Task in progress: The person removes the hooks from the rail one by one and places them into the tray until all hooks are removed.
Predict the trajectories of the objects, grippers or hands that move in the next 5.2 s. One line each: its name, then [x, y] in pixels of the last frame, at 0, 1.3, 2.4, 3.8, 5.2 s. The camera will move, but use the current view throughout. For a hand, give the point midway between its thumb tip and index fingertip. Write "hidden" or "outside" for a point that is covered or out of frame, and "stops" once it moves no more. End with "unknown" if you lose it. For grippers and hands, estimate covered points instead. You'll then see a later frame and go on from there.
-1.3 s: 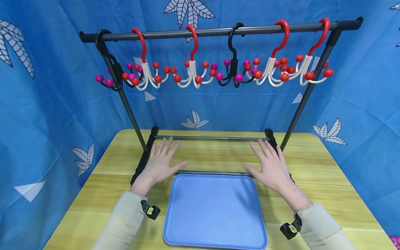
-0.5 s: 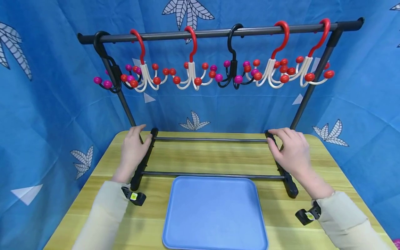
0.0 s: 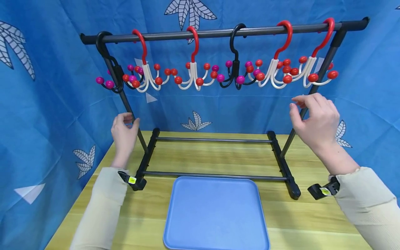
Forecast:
white multi-prong hanger with red hook: [309, 65] [308, 65] [328, 41] [302, 94] [228, 153]
left hand: [137, 117] [128, 101] stops
right hand: [294, 101] [322, 38] [347, 11] [318, 67] [230, 145]

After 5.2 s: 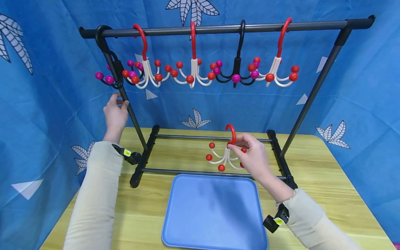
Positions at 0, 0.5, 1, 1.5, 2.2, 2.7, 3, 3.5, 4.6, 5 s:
white multi-prong hanger with red hook: [227, 152] [212, 168] [199, 180] [189, 186] stops
right hand: [230, 143] [214, 160] [200, 173] [190, 178] [188, 181] [196, 173] [206, 157] [221, 131] [288, 43] [287, 41]

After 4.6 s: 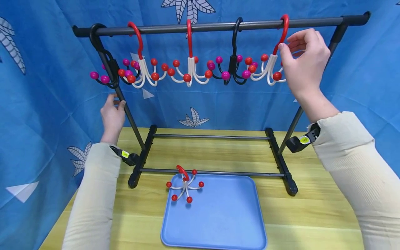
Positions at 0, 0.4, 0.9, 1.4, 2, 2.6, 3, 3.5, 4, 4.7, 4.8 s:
white multi-prong hanger with red hook: [272, 63] [272, 63] [275, 63] [278, 55] [285, 57] [275, 86] [258, 106] [239, 131] [225, 151] [216, 173] [215, 174]
right hand: [285, 40] [284, 39] [282, 35] [288, 25] [296, 27] [284, 60] [264, 85] [239, 119] [226, 143] [218, 167] [217, 169]

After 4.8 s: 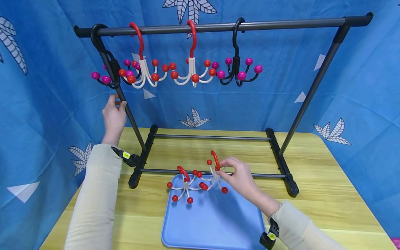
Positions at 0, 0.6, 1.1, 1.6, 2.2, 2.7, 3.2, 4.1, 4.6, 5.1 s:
white multi-prong hanger with red hook: [216, 175] [214, 179] [213, 184] stops
right hand: [218, 170] [216, 173] [215, 179] [214, 184] [214, 184] [214, 183] [223, 176] [245, 122] [255, 82] [245, 47]

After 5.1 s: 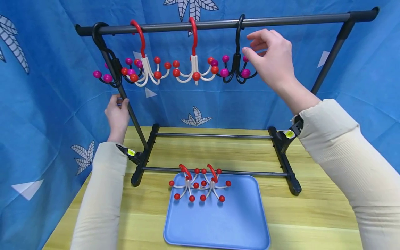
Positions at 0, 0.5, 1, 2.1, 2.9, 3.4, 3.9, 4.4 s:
black multi-prong hanger with pink balls: [236, 62] [236, 61] [240, 61] [260, 65] [254, 107] [253, 127] [253, 144] [248, 163]
right hand: [247, 44] [240, 37] [241, 36] [267, 37] [258, 91] [257, 114] [258, 136] [252, 156]

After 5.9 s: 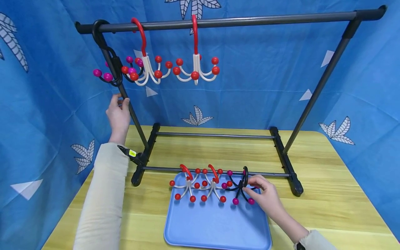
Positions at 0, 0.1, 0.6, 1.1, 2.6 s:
left hand: [128, 96] [128, 96] [129, 97] [114, 93] [131, 43]
right hand: [244, 185] [245, 185] [265, 167] [298, 129] [319, 82]

